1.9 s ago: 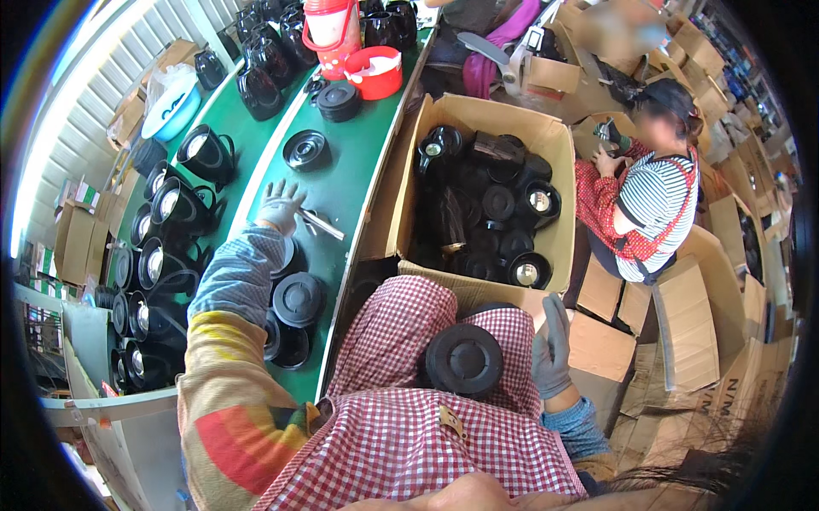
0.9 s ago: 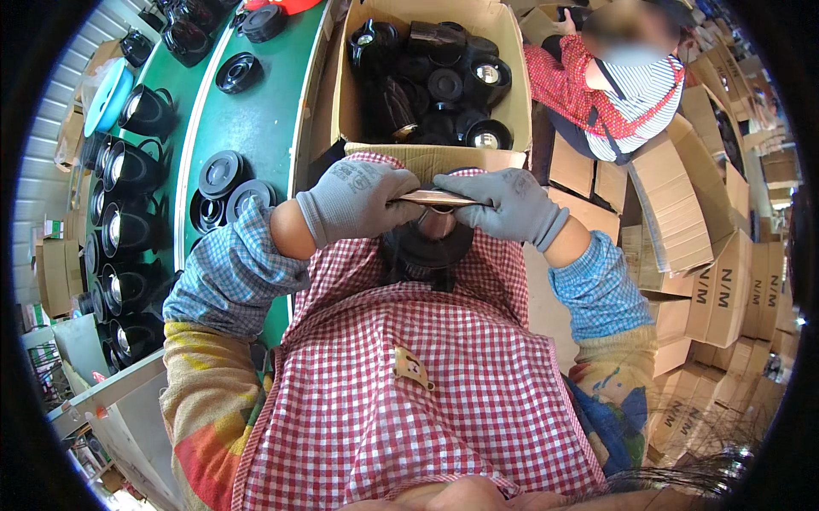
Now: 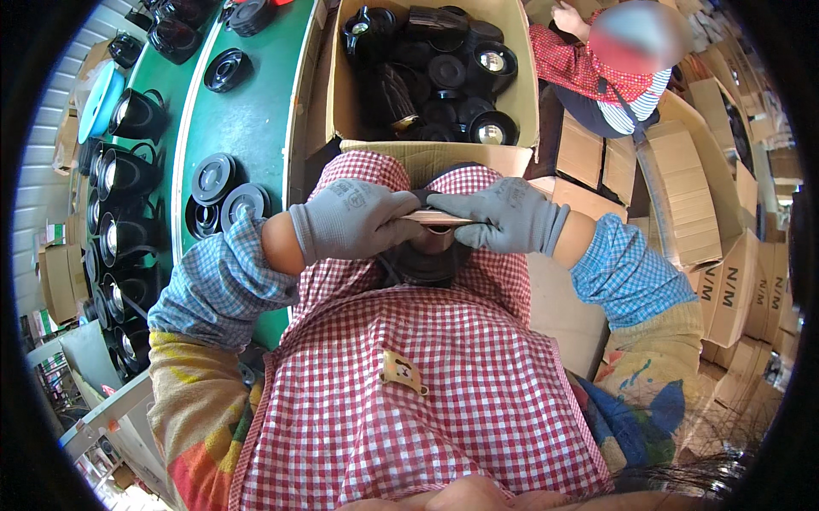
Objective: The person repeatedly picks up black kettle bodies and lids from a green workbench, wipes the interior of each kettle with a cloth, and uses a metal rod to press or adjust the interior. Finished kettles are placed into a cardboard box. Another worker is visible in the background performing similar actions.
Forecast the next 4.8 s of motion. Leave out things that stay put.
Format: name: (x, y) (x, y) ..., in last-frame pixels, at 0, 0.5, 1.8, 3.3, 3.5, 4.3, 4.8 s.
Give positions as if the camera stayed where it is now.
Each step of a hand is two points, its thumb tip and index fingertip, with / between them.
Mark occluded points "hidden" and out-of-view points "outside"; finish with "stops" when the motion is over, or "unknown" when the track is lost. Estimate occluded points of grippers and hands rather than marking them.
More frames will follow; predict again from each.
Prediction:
metal T-handle tool: (435, 224) (435, 228) (449, 227) (446, 217) (446, 206) (256, 141) (251, 136)
black kettle body: (426, 255) (426, 255) (426, 255) (426, 255) (426, 255) (426, 230) (481, 170)
left hand: (412, 231)/(407, 217) (416, 240)/(403, 234) (416, 179)/(429, 144) (421, 286)/(431, 284) (424, 274)/(432, 268) (267, 136)/(280, 115) (273, 148)/(286, 126)
right hand: (455, 240)/(426, 197) (453, 239)/(414, 200) (449, 223)/(439, 190) (461, 189)/(471, 193) (448, 179)/(457, 175) (446, 278)/(438, 209) (540, 169)/(536, 147)

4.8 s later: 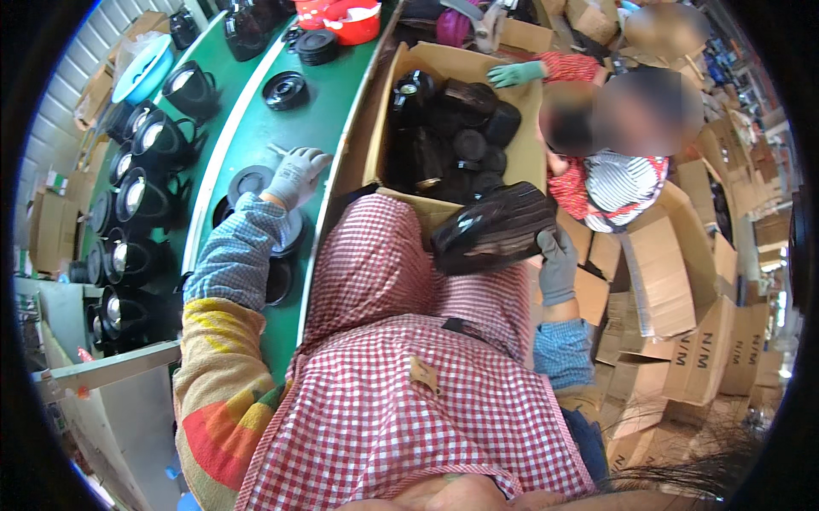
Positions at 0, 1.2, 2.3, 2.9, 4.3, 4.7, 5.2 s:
black kettle body: (493, 230) (250, 59) (220, 35) (232, 44) stops
black kettle body: (189, 91) (189, 91) (189, 91) (187, 91) (435, 285) (427, 272) (438, 271)
round black lid: (251, 187) (251, 187) (251, 187) (251, 187) (251, 187) (253, 186) (311, 157)
left hand: (313, 175)/(329, 159) (245, 70)/(228, 64) (228, 43)/(217, 35) (186, 93)/(186, 82) (412, 243)/(432, 227) (246, 205)/(253, 176) (271, 164)/(289, 150)
right hand: (543, 231)/(540, 215) (457, 194)/(447, 195) (447, 239)/(446, 237) (448, 244)/(446, 238) (465, 295)/(463, 260) (436, 285)/(426, 252) (463, 195)/(458, 163)

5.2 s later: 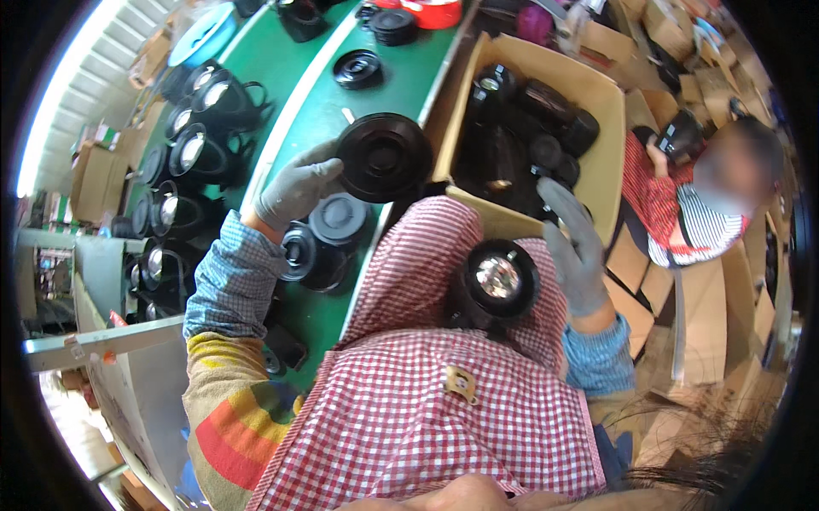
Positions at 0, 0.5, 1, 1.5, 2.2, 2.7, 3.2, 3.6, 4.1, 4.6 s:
round black lid: (383, 157) (527, 258) (508, 291) (509, 290) (503, 285) (496, 281) (503, 283) (503, 292) stops
left hand: (337, 160)/(357, 143) (502, 229)/(526, 225) (493, 264)/(506, 268) (499, 270)/(511, 270) (490, 268)/(507, 258) (505, 228)/(504, 218) (515, 250)/(527, 239) (532, 250)/(538, 243) (555, 265)/(545, 256) (533, 267)/(534, 256)
right hand: (543, 227)/(543, 190) (571, 260)/(535, 243) (525, 299)/(519, 291) (524, 297)/(519, 296) (522, 285)/(513, 266) (484, 337)/(494, 264) (524, 303)/(518, 243) (516, 329)/(495, 271) (470, 331)/(450, 292) (503, 318)/(489, 289)

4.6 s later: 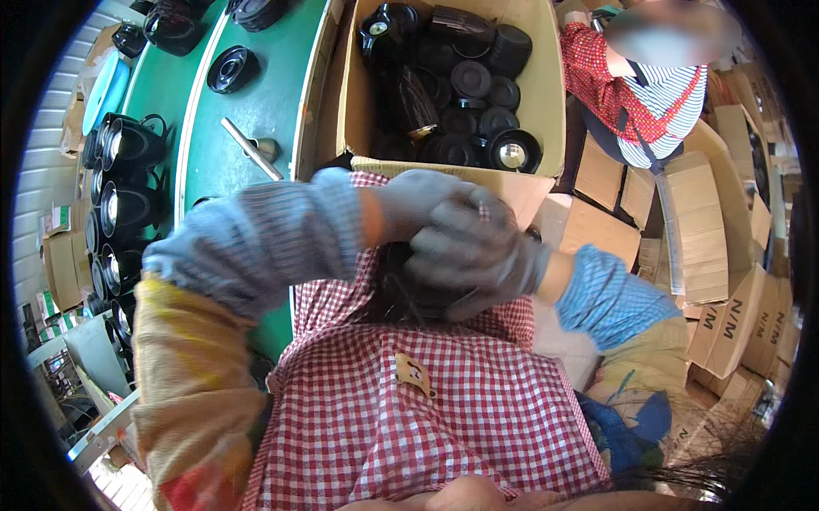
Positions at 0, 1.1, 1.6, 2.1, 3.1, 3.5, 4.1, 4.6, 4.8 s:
metal T-handle tool: (255, 149) (388, 199) (447, 248) (464, 244) (435, 240) (430, 230) (457, 234) (445, 232) (441, 222)
left hand: (464, 229)/(466, 213) (359, 213)/(340, 190) (432, 265)/(412, 251) (456, 271)/(428, 258) (520, 310)/(525, 290) (523, 302)/(513, 291) (397, 299)/(383, 299) (425, 264)/(437, 216) (429, 238)/(448, 197)
right hand: (432, 304)/(404, 277) (432, 235)/(414, 162) (467, 243)/(445, 217) (474, 258)/(436, 221) (455, 236)/(435, 227) (384, 196)/(384, 217) (470, 239)/(480, 218) (463, 225)/(470, 201) (456, 217)/(454, 176)

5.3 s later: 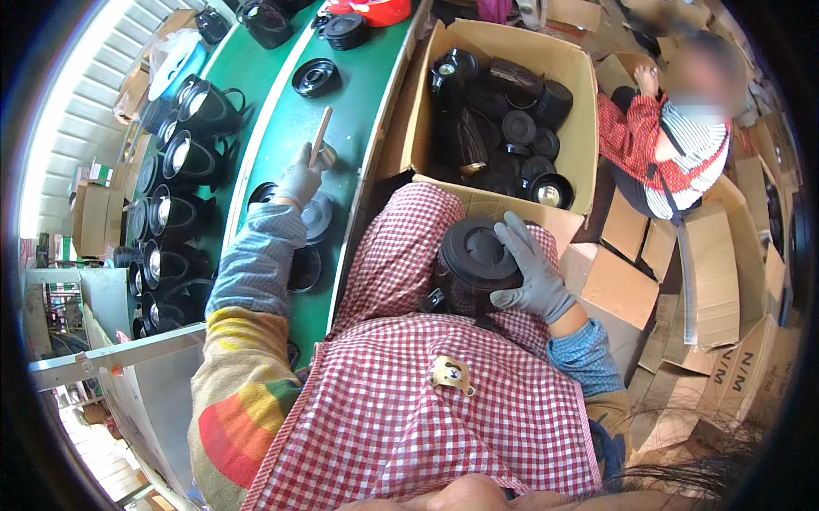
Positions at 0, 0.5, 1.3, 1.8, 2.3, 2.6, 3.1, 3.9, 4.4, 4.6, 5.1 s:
metal T-handle tool: (319, 143) (307, 164) stops
black kettle body: (471, 275) (451, 280) (482, 281) (492, 300) (494, 303) (495, 304) (481, 291) (472, 313) (471, 300) stops
round black lid: (480, 252) (457, 243) (494, 251) (516, 278) (513, 278) (514, 282) (504, 266) (475, 290) (475, 281) stops
left hand: (314, 164)/(310, 149) (436, 229)/(451, 208) (478, 208)/(502, 206) (472, 158)/(499, 160) (515, 202)/(531, 214) (503, 240)/(518, 233) (461, 166)/(477, 161) (482, 250)/(501, 237) (531, 261)/(518, 250) (506, 249)/(514, 242) (323, 162)/(297, 152)
right hand: (489, 303)/(499, 227) (457, 280)/(481, 219) (554, 264)/(519, 212) (588, 308)/(582, 257) (566, 316)/(579, 257) (567, 302)/(562, 246) (601, 264)/(577, 234) (491, 330)/(495, 270) (436, 331)/(405, 290) (484, 313)/(461, 260) (529, 255)/(532, 214)

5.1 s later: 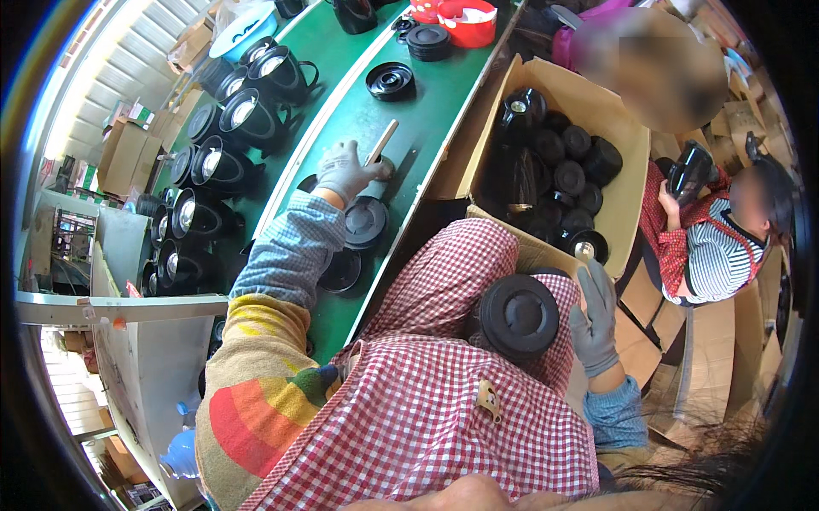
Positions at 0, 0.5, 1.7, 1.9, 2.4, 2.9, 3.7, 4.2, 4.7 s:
metal T-handle tool: (375, 158) (515, 244) (532, 245) (411, 143) (381, 159) stops
black kettle body: (509, 327) (509, 327) (509, 327) (509, 329) (505, 331) (505, 331) (517, 315) (526, 312) (527, 311)
round black lid: (518, 314) (518, 314) (518, 314) (520, 309) (518, 308) (517, 313) (301, 137) (344, 110) (379, 91)
left hand: (389, 166)/(363, 149) (481, 238)/(485, 221) (493, 237)/(496, 219) (404, 155)/(396, 154) (407, 168)/(405, 147) (476, 336)/(516, 276) (264, 128)/(289, 129) (338, 114)/(328, 118) (352, 82)/(343, 85)
right hand: (569, 306)/(579, 269) (543, 280)/(554, 219) (572, 315)/(603, 250) (540, 343)/(569, 281) (592, 325)/(599, 286) (535, 360)/(564, 289) (515, 329)/(525, 297) (536, 308)/(541, 286) (580, 301)/(575, 283)

